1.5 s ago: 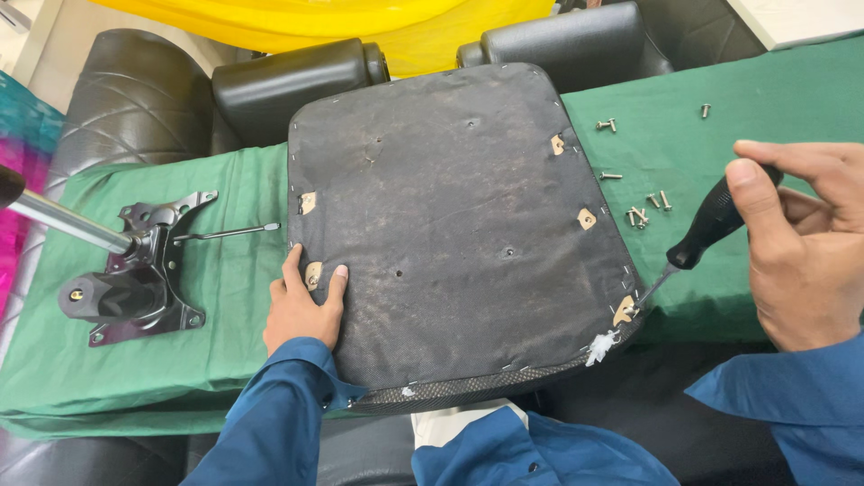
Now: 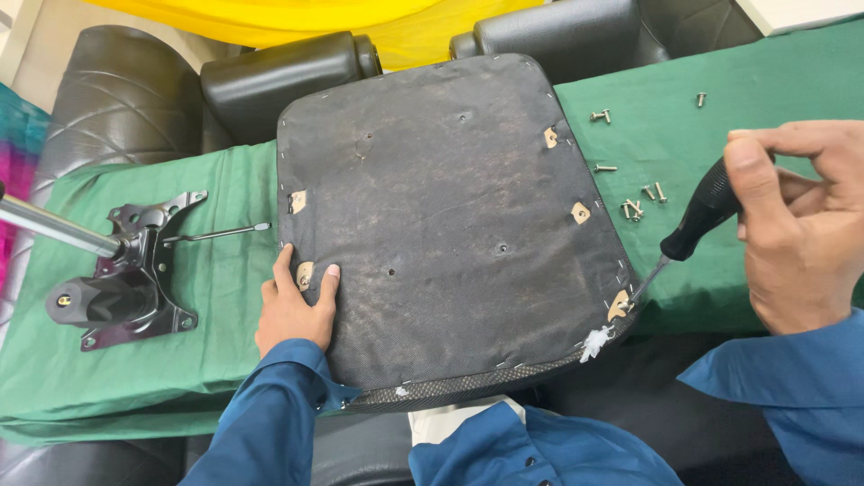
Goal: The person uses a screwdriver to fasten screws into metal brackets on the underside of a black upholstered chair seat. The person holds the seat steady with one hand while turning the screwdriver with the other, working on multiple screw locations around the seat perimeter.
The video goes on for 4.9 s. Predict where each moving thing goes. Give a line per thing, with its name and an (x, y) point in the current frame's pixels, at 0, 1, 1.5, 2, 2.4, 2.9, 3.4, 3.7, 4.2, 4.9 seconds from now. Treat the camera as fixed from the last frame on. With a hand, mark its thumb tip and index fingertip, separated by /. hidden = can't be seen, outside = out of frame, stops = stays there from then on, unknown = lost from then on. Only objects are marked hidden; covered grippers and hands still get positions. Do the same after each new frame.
black-handled screwdriver: (694, 225) (688, 225) (688, 230) (686, 241) (685, 242) (681, 237) (670, 233) (669, 238) (684, 234) (681, 229)
right hand: (748, 143)/(754, 135) (729, 162)/(745, 140) (724, 162)/(739, 153) (720, 183)/(741, 175) (724, 197)/(746, 171) (725, 195)/(743, 173) (711, 190)/(726, 168) (704, 187)/(721, 173) (723, 177)/(742, 162) (752, 175)/(734, 151)

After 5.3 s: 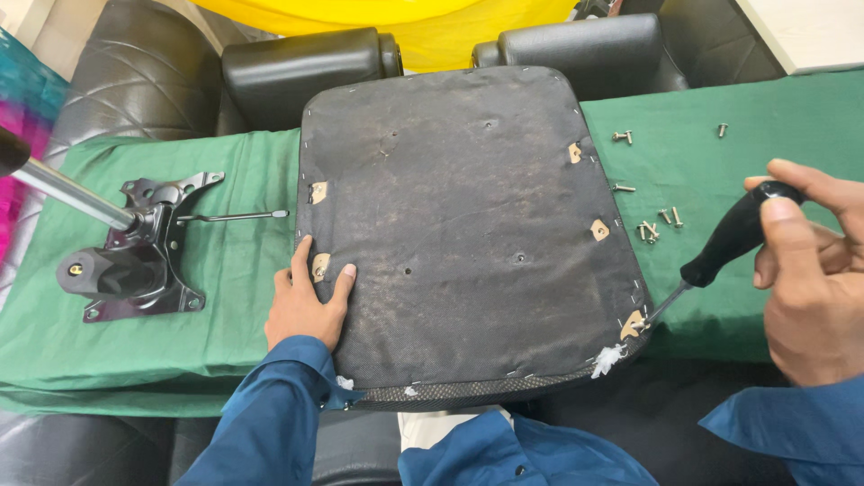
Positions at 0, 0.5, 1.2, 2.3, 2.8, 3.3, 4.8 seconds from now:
black-handled screwdriver: (720, 251) (725, 254) (557, 232) stops
right hand: (777, 212)/(784, 179) (799, 210)/(804, 171) (624, 228)/(618, 218) (614, 315)/(628, 311) (625, 325)/(630, 316) (633, 330)/(626, 318) (632, 329)/(627, 316)

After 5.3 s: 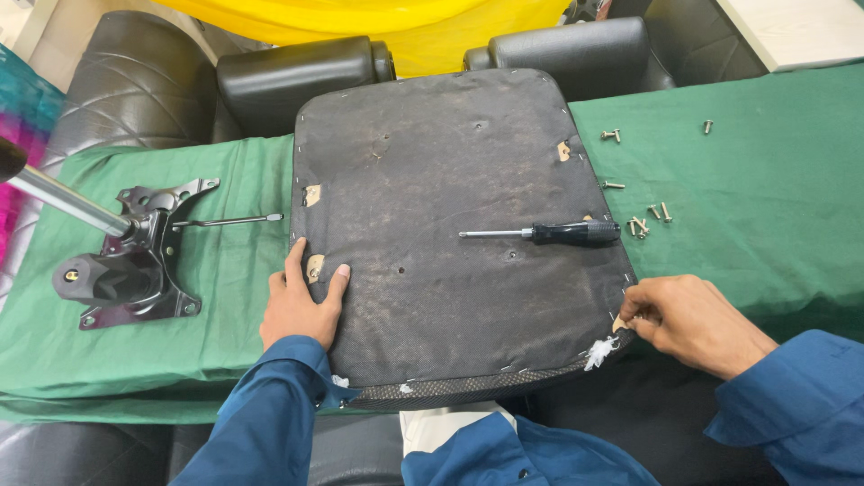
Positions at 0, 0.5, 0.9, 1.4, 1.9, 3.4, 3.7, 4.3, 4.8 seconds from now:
black-handled screwdriver: (553, 234) (553, 234) (553, 234) (553, 234) (553, 234) (551, 239) (552, 237) (576, 200) (526, 202)
silver screw: (635, 319) (635, 319) (631, 308) (626, 295) hidden hidden hidden hidden hidden
right hand: (625, 324)/(623, 312) (628, 326)/(620, 315) (622, 323)/(632, 317) (616, 303)/(622, 295) (631, 237)/(626, 228) (567, 252)/(570, 222) (570, 256)/(569, 225) (595, 191)/(625, 160) (524, 189)/(546, 120)

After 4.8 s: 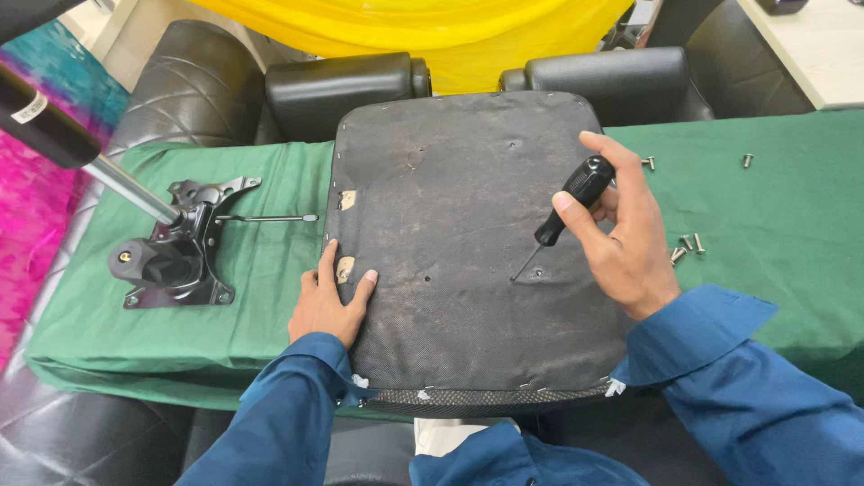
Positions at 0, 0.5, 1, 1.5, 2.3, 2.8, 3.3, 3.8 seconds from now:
black-handled screwdriver: (562, 216) (511, 230) (515, 233) (516, 236) (514, 236) (515, 235) (517, 234) (484, 243)
left hand: (373, 276)/(329, 241) (366, 280)/(313, 255) (363, 278)/(317, 267) (357, 278)/(318, 269) (329, 338)/(307, 299) (332, 347)/(308, 302) (331, 353)/(306, 300) (334, 355)/(307, 307)
right hand: (560, 203)/(587, 139) (502, 226)/(512, 158) (501, 228)/(514, 168) (502, 234)/(515, 170) (502, 232)/(515, 174) (503, 232)/(519, 173) (507, 234)/(526, 169) (470, 241)/(485, 175)

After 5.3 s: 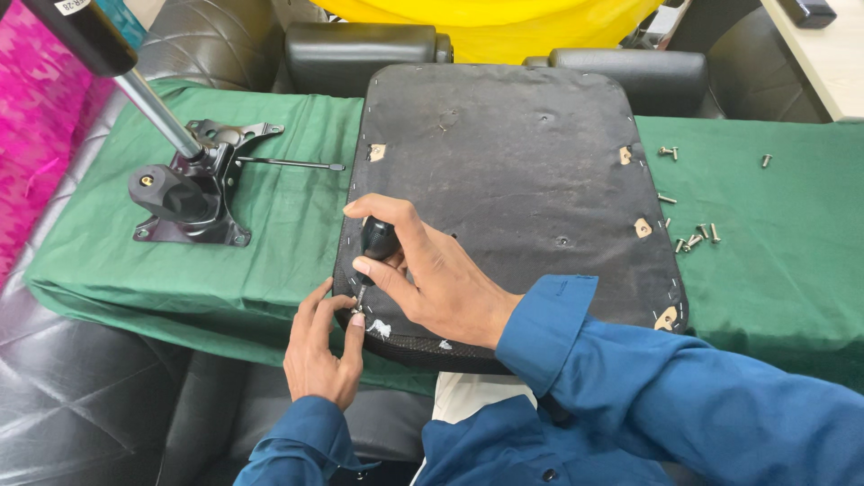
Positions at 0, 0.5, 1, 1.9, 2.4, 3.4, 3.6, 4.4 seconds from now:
black-handled screwdriver: (373, 254) (341, 258) (351, 259) (354, 257) (355, 255) (344, 258) (346, 262) (355, 265)
left hand: (360, 318)/(350, 304) (365, 310)/(353, 311) (369, 310)/(352, 311) (364, 307)/(345, 309) (364, 308)/(344, 312) (370, 304)/(346, 318) stops
right hand: (361, 270)/(354, 206) (323, 251)/(290, 205) (341, 253)/(315, 225) (347, 241)/(324, 213) (342, 238)/(325, 213) (345, 237)/(312, 214) (326, 256)/(313, 231) (327, 249)/(313, 227)

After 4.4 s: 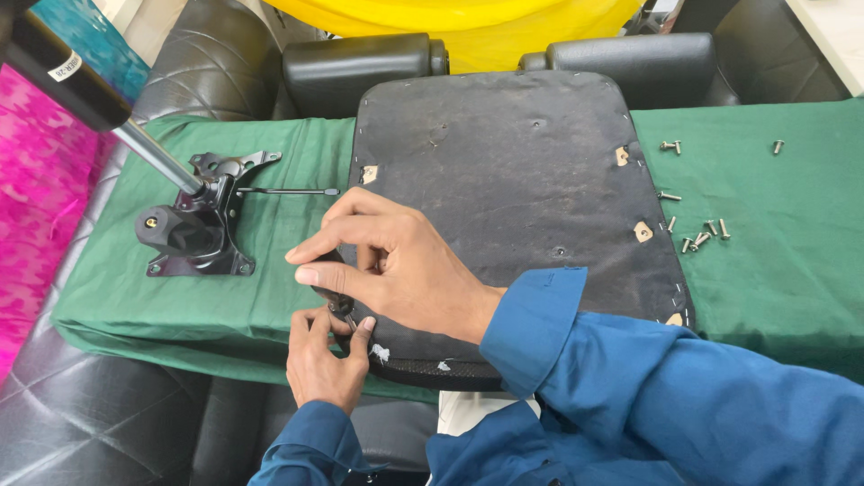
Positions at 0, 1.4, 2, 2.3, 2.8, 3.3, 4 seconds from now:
right hand: (306, 281)/(292, 260) (317, 274)/(299, 248) (320, 254)/(296, 230) (318, 256)/(304, 234) (315, 261)/(301, 236) (314, 260)/(299, 233) (314, 268)/(300, 245)

